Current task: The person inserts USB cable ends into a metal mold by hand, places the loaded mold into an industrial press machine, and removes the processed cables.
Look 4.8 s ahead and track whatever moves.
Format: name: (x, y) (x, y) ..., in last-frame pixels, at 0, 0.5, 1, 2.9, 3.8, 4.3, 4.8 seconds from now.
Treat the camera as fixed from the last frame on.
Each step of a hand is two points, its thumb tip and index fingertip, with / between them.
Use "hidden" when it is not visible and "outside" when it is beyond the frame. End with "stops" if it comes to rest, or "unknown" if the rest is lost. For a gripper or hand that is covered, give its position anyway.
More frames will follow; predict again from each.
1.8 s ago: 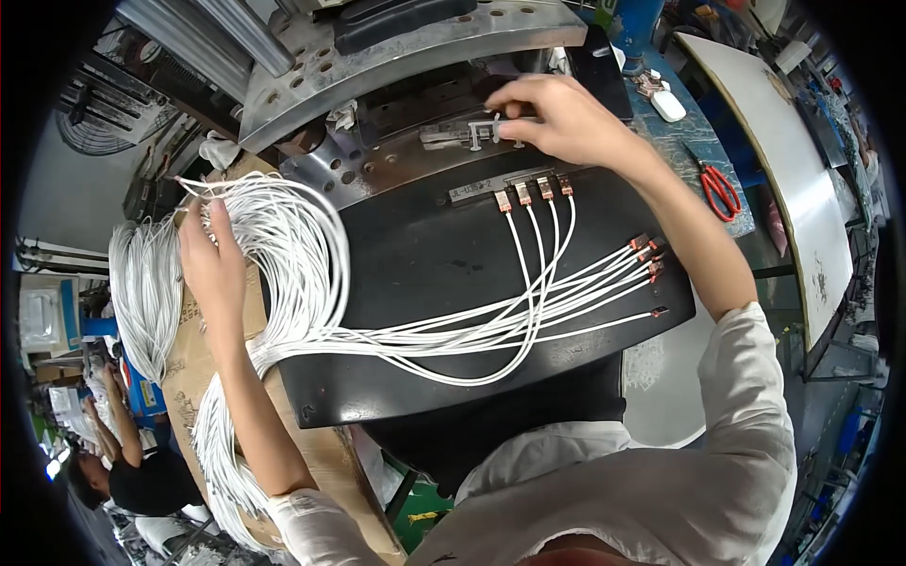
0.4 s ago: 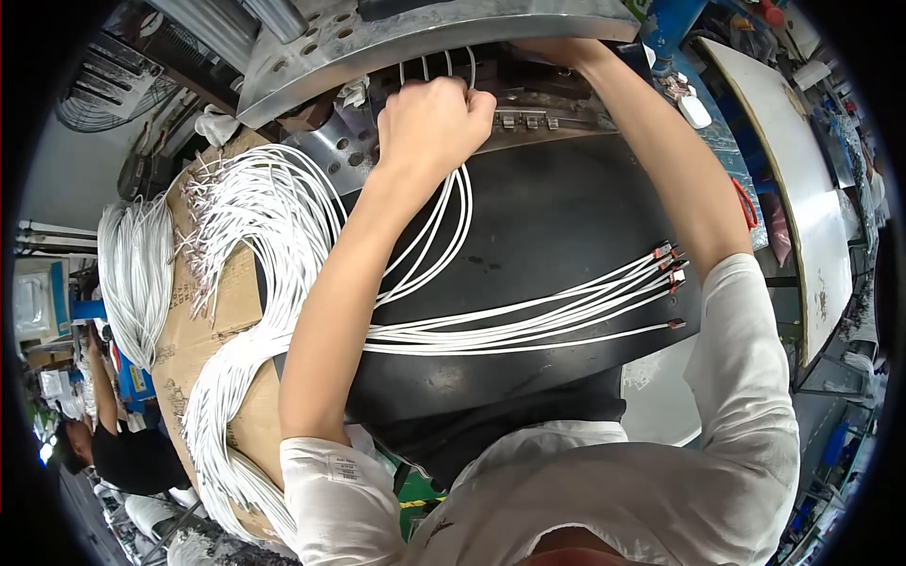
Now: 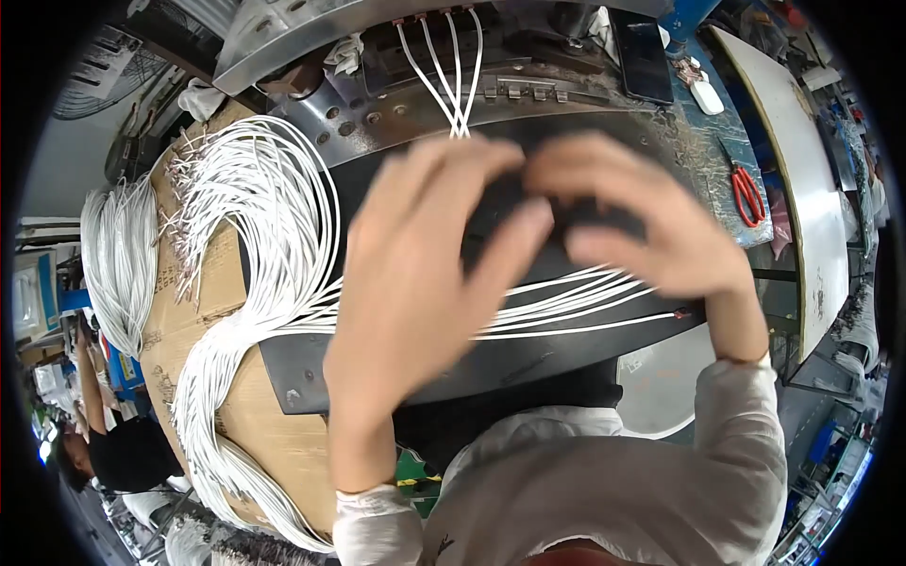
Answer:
metal mold bar: (524, 93) (524, 93) (524, 93) hidden (561, 105) (542, 133) (557, 120)
bunch of four white USB cables: (559, 303) (559, 303) (559, 303) (604, 235) (552, 302) (540, 311) (541, 313)
left hand: (531, 245)/(504, 175) (398, 405)/(408, 383) (408, 395)/(416, 377) (624, 149)/(629, 151) (588, 208)/(582, 192) (549, 207)/(546, 198) (548, 212)/(543, 212)
right hand: (585, 257)/(543, 190) (633, 349)/(605, 330) (614, 338)/(585, 321) (605, 89)/(546, 94) (603, 121)/(594, 140) (569, 156)/(554, 174) (581, 139)/(558, 157)

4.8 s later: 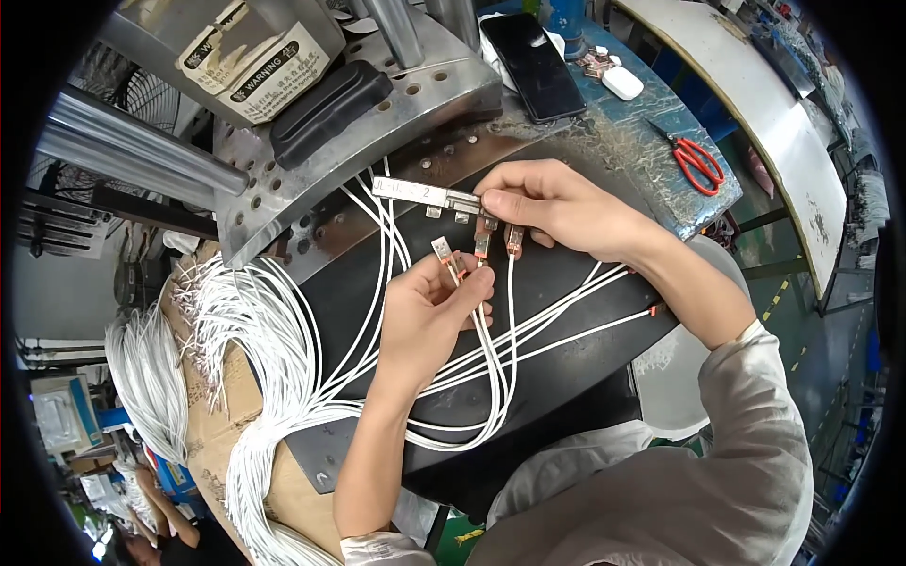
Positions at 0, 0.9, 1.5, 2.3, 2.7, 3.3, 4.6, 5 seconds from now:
metal mold bar: (439, 198) (450, 245) (463, 239) (491, 234) (491, 234) (491, 234) hidden hidden
metal mold bar: hidden hidden hidden hidden (405, 134) (446, 166) stops
bunch of four white USB cables: (386, 269) (386, 269) (386, 269) (388, 230) (375, 326) hidden hidden hidden
bunch of four white USB cables: (497, 361) (502, 361) (513, 351) (528, 327) (528, 327) (528, 327) (396, 242) (391, 244)
clear plastic sprue: hidden hidden hidden hidden (393, 137) (665, 280) hidden hidden
left hand: (482, 268)/(485, 267) (475, 271)/(474, 254) (486, 282)/(484, 265) (408, 167)/(374, 164) (376, 306)/(372, 328) (383, 385)/(362, 355) (406, 160)/(382, 174) (487, 517)/(497, 452)
right hand: (484, 194)/(476, 215) (489, 261)/(472, 236) (504, 253)/(486, 226) (375, 60)/(360, 61) (445, 112)/(446, 94) (596, 208)/(580, 190) (396, 82)/(381, 62) (614, 447)/(551, 429)

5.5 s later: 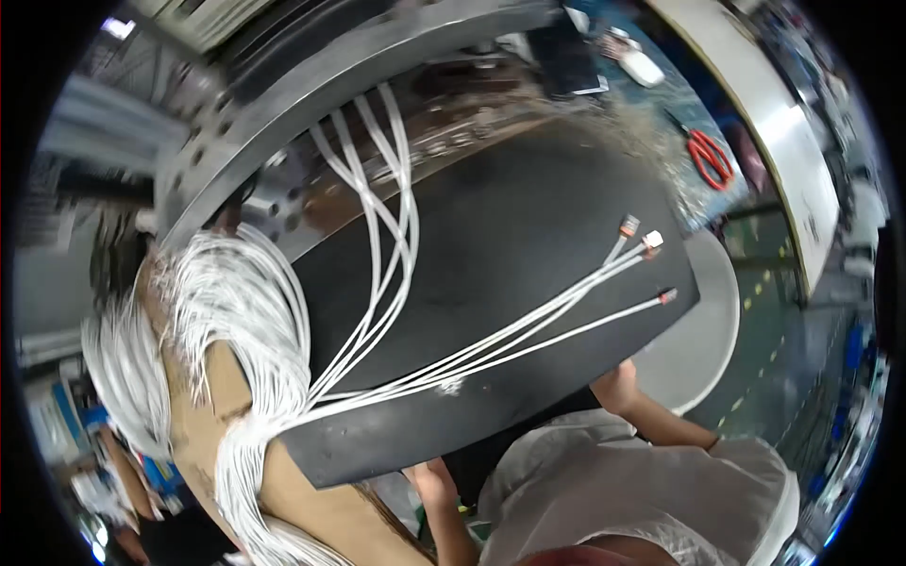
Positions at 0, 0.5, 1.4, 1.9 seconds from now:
left hand: (409, 444)/(403, 425) (394, 445)/(401, 428) (449, 386)/(440, 365) (447, 390)/(439, 388)
right hand: (613, 339)/(581, 331) (587, 335)/(536, 339) (709, 219)/(708, 205) (681, 213)/(685, 194)

